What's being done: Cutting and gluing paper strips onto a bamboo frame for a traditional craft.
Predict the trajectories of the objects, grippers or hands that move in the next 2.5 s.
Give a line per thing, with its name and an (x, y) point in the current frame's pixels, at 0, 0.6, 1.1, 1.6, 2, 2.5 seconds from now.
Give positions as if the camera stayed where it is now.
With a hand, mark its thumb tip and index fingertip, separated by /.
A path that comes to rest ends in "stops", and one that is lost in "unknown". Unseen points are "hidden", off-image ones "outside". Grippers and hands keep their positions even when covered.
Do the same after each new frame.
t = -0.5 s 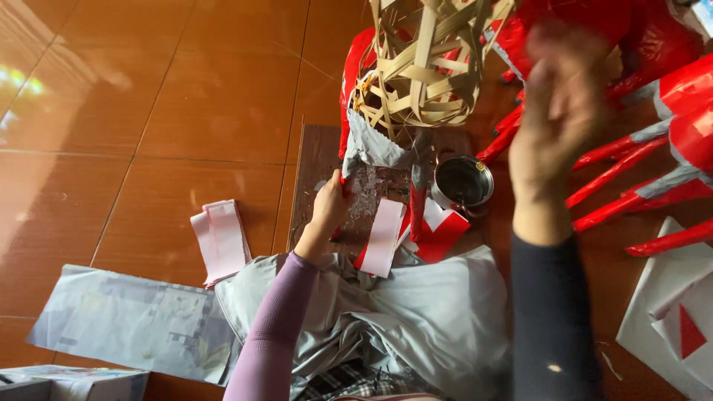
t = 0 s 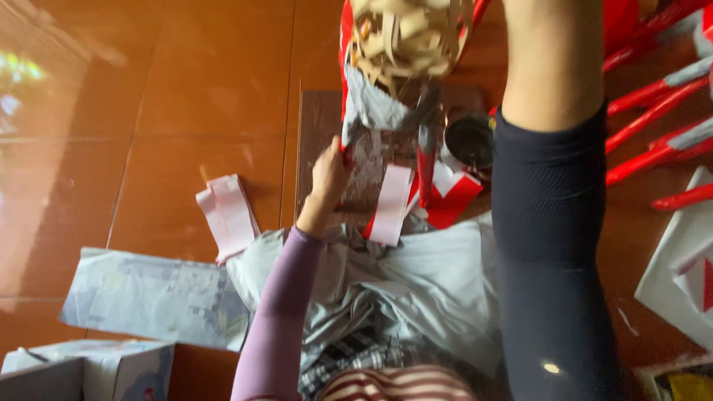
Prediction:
stack of red and white paper strips: (390, 205) (390, 205) (403, 185) (398, 195) (390, 192) (386, 187)
thin glue stick: hidden hidden (468, 144) (473, 158) (430, 214) (382, 183)
left hand: (353, 159)/(342, 149) (353, 176)/(340, 164) (394, 212)/(380, 203) (376, 217)/(376, 213) (373, 218)/(380, 212) (373, 218)/(385, 214)

